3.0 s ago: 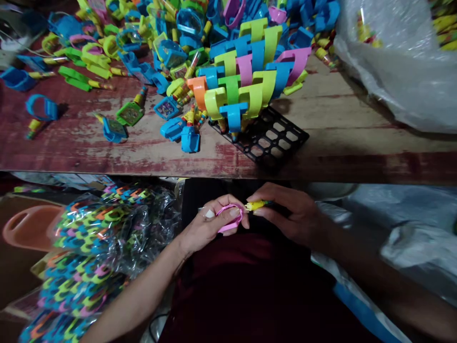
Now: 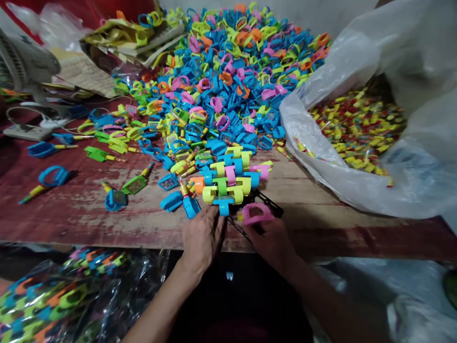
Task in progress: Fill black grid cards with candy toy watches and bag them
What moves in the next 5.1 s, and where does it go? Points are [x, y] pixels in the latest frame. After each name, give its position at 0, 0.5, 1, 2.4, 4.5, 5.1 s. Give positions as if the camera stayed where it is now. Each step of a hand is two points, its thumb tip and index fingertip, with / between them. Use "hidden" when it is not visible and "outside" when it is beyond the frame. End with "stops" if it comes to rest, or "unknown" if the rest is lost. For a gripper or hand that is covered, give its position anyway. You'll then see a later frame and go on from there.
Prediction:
pink toy watch: [257, 214] [240, 214] [245, 225] [249, 213] [237, 208] [237, 208]
black grid card with watches: [239, 203] [245, 197] [244, 198] [241, 198] [250, 205] [250, 205]
left hand: [224, 213]/[224, 213] [250, 243]/[221, 198] [228, 226]/[231, 199] [216, 227]/[228, 199] [152, 199]/[128, 175] [131, 201]/[126, 186]
right hand: [243, 220]/[241, 221] [237, 221]/[231, 224] [237, 223]/[233, 222] [236, 220]/[233, 218] [238, 225]/[232, 219] [244, 301]/[214, 281]

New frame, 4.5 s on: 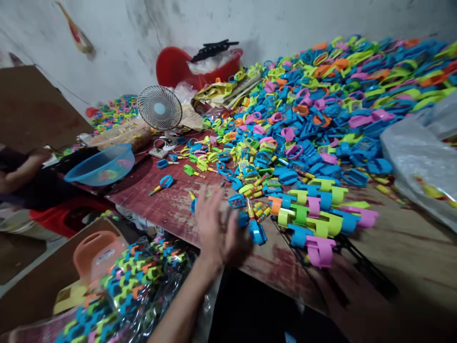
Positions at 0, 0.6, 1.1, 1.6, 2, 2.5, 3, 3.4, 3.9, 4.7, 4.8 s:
pink toy watch: [321, 251] [321, 251] [321, 251] [321, 251] [321, 251] [321, 251] [321, 251] [321, 251] [320, 235] stops
black grid card with watches: [336, 248] [336, 248] [336, 248] [336, 248] [339, 251] [335, 249] [334, 245] [340, 252] [336, 238] stops
green toy watch: hidden [210, 204] outside [398, 279] [358, 267] [336, 250] [337, 247] [347, 246] [343, 234] [330, 233] [332, 233]
left hand: [234, 215]/[224, 191] [209, 210]/[206, 197] unknown
right hand: [317, 272]/[308, 261] outside/[308, 322] outside/[339, 323] [363, 270]/[355, 265] [341, 259]/[334, 260] [331, 256]/[323, 255] [324, 253]/[315, 239] [367, 272]/[366, 250] [352, 245]/[345, 226] [332, 242]/[331, 225] [332, 245]/[330, 224]

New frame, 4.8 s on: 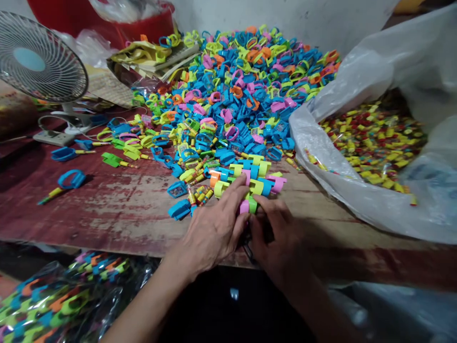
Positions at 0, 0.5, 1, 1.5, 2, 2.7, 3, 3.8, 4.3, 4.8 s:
black grid card with watches: [254, 208] [253, 208] [256, 214] [255, 211] [260, 219] [269, 215] [264, 217] [264, 218] stops
blue toy watch: hidden [220, 225] [213, 241] [207, 257] [200, 273] [293, 208] [288, 209] [295, 208] [276, 214] [280, 218]
left hand: [245, 212]/[250, 187] [235, 221]/[227, 184] [245, 225]/[247, 193] [246, 225]/[244, 191] [181, 211]/[208, 210] [265, 205]/[275, 179] [256, 209]/[270, 185] [257, 210]/[266, 179] [258, 209]/[268, 179] [264, 211]/[267, 178]
right hand: [251, 215]/[250, 197] [255, 223]/[254, 221] [250, 218]/[250, 225] [249, 218]/[249, 222] [220, 272]/[204, 248] [272, 212]/[267, 209] [268, 211]/[264, 212] [268, 213]/[264, 211] [266, 217]/[262, 218] [268, 220]/[261, 218]

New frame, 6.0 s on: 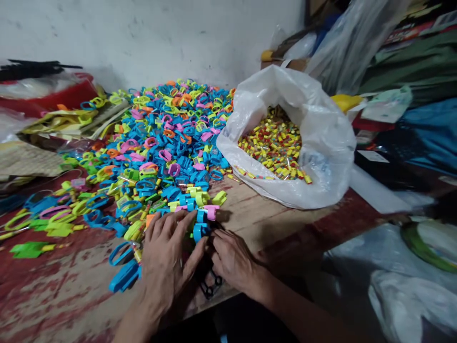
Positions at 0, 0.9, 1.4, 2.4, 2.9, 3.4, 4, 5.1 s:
black grid card with watches: [201, 253] [200, 253] [200, 253] [200, 253] [200, 253] [200, 253] [198, 252] [195, 263]
blue toy watch: hidden [145, 278] [145, 278] [127, 338] [252, 219] [256, 214] stops
lime yellow toy watch: [132, 233] [132, 233] [107, 254] [18, 330] [78, 330] outside [235, 251] [210, 238]
yellow and red candy tube: hidden [230, 191] [238, 221] outside [265, 210] [260, 228] [252, 261] hidden
left hand: [200, 236]/[198, 214] [111, 250]/[110, 242] [123, 235]/[122, 237] [42, 299]/[49, 293] [99, 292]/[115, 293] [214, 335]/[219, 322] [189, 259]/[189, 237] [188, 254]/[193, 231]
right hand: [213, 248]/[205, 246] [231, 195]/[229, 188] [230, 235]/[229, 221] outside [256, 214]/[257, 211] [258, 255]/[243, 246] [242, 261]/[238, 264] [212, 246]/[211, 246]

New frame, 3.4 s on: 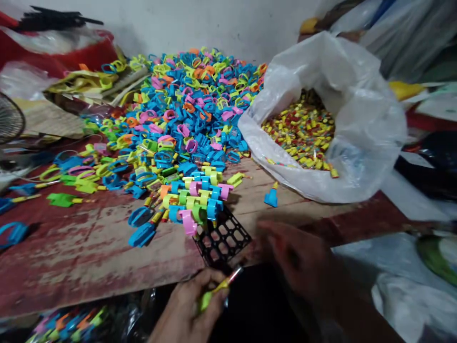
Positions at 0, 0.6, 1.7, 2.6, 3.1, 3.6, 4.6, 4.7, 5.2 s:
black grid card with watches: [214, 224] [213, 223] [209, 233] [216, 231] [219, 230] [216, 233] [214, 234] [213, 232] [213, 227]
blue toy watch: [271, 198] [271, 198] [271, 198] [271, 198] [266, 197] [240, 208] [233, 204] stops
lime yellow toy watch: [208, 299] [253, 226] [225, 213] [220, 208] stops
yellow and red candy tube: [275, 210] [266, 238] hidden hidden hidden hidden hidden hidden [259, 221]
left hand: [227, 292]/[230, 283] [212, 225]/[210, 206] [207, 222]/[213, 202] [229, 210]/[218, 173] [230, 201]/[239, 187] [229, 200]/[236, 195] [233, 211]/[236, 186] [232, 213]/[236, 179] [150, 186]/[153, 172]
right hand: [275, 233]/[260, 223] [256, 236]/[252, 239] [224, 221]/[222, 221] [287, 190]/[274, 179] [257, 207]/[257, 209] [234, 216]/[233, 219] [231, 220]/[224, 214] [231, 221]/[224, 214] [245, 213]/[241, 206]

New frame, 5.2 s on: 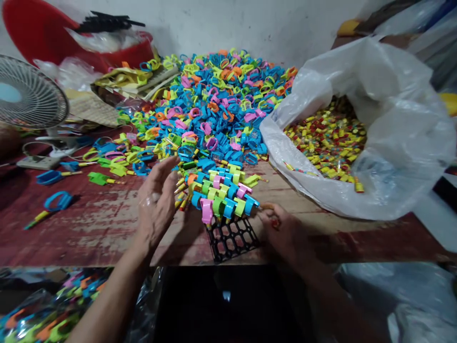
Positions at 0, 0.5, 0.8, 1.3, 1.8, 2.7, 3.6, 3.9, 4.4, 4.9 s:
yellow toy watch with pink face: hidden hidden hidden hidden hidden hidden [156, 174] [117, 174] [103, 186] [181, 243]
yellow and red candy tube: [275, 223] hidden hidden hidden hidden [282, 213] [225, 161] [205, 143] hidden hidden
left hand: [183, 173]/[185, 162] [243, 209]/[237, 163] [250, 207]/[245, 169] [250, 206]/[244, 176] [253, 204]/[248, 165] [173, 213]/[176, 212] [158, 184]/[154, 187] [118, 172]/[119, 178] [111, 185]/[112, 181] [185, 252]/[188, 234]
right hand: [261, 213]/[257, 206] [248, 204]/[241, 195] [242, 204]/[237, 201] [240, 202]/[236, 199] [249, 203]/[243, 200] [267, 202]/[265, 206] unknown

